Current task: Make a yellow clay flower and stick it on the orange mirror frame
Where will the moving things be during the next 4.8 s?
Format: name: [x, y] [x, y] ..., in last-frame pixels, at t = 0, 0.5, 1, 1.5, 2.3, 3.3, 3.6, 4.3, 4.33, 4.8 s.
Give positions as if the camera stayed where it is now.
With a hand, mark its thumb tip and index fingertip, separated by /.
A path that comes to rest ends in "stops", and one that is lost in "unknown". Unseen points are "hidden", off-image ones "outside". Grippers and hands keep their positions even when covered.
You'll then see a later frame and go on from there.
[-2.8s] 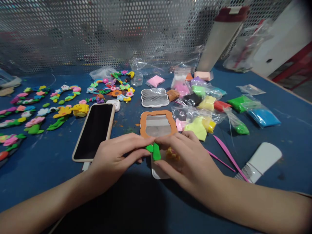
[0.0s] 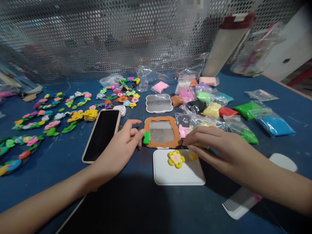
larger green clay leaf: [147, 140] [147, 138] [146, 137] [147, 138] [147, 138] [152, 135] stops
bag of pale yellow clay: hidden hidden hidden hidden hidden [201, 138] [202, 135] [222, 128] [221, 126] [207, 123]
left hand: [146, 130]/[144, 125] [150, 147]/[138, 150] [149, 145]/[138, 150] [149, 145]/[142, 149] [148, 146]/[138, 151] [184, 174]/[183, 149] [183, 167]/[187, 155] [231, 148]/[223, 152] [233, 148]/[224, 151] [210, 144]/[204, 160]
right hand: [192, 146]/[183, 149] [191, 145]/[182, 147] [153, 131]/[144, 133] [155, 134]/[145, 136] [169, 123]/[158, 122] [200, 159]/[193, 158] [203, 154]/[193, 150] [241, 137]/[239, 141] [238, 143]/[235, 148] [209, 156]/[215, 158]

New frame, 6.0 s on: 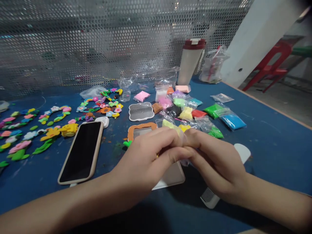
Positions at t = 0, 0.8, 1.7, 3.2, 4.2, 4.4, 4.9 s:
bag of pale yellow clay: [171, 127] [182, 133] [181, 147] [183, 132] [182, 136] [182, 135] [181, 137]
left hand: [190, 151]/[177, 164] [165, 131]/[157, 130] [169, 149]/[167, 155] [163, 131]/[167, 134] [162, 124]/[159, 138] [163, 126]/[164, 137] [167, 140]/[165, 146]
right hand: [182, 153]/[186, 162] [182, 146]/[178, 124] [181, 147]/[175, 153] [178, 137]/[178, 130] [181, 137]/[170, 128] [182, 134]/[172, 125] [178, 136]/[171, 129]

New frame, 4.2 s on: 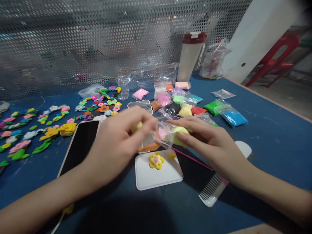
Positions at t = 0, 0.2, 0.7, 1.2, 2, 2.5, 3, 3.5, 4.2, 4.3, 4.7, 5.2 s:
bag of pale yellow clay: [177, 135] [179, 134] [178, 136] [175, 138] [182, 127] [184, 126] [184, 126] [184, 130] [180, 150] [180, 150] [180, 148] [178, 136]
pale yellow clay piece: [138, 126] [144, 130] [146, 134] [149, 138] [142, 128] [147, 126] [151, 131] [155, 136] [150, 134] stops
left hand: [156, 123]/[154, 137] [158, 125]/[159, 136] [163, 138]/[161, 145] [168, 141]/[162, 149] [147, 114]/[156, 128] [153, 125]/[162, 129] [157, 123]/[158, 131] [161, 125]/[157, 137] [165, 150]/[167, 149] [166, 152]/[164, 153] [168, 139]/[161, 145] [157, 127]/[155, 127]
right hand: [177, 135]/[166, 126] [178, 132]/[168, 124] [174, 134]/[167, 127] [172, 140]/[162, 134] [180, 126]/[176, 124] [181, 124]/[176, 123] [182, 125]/[177, 123] [175, 135]/[176, 126] [166, 162]/[175, 148] [164, 163]/[173, 147] [165, 157]/[174, 142] [179, 132]/[172, 130]

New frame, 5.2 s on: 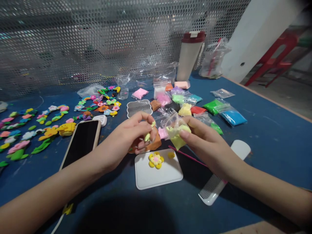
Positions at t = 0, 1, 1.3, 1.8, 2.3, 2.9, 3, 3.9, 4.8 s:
bag of pale yellow clay: [178, 135] [175, 140] [184, 156] [180, 163] [183, 167] [179, 163] [180, 164] [187, 114] [187, 114]
left hand: [156, 126]/[154, 126] [161, 130]/[149, 149] [172, 141]/[162, 154] [174, 146]/[174, 160] [172, 138]/[167, 159] [173, 145]/[173, 161] [172, 145]/[172, 162] [162, 139]/[157, 144] [168, 139]/[150, 136]
right hand: [178, 131]/[172, 129] [175, 148]/[176, 140] [177, 136]/[177, 135] [172, 144]/[173, 141] [176, 137]/[180, 141] [173, 137]/[176, 145] [173, 137]/[176, 145] [185, 81]/[183, 75] [173, 126]/[160, 125]

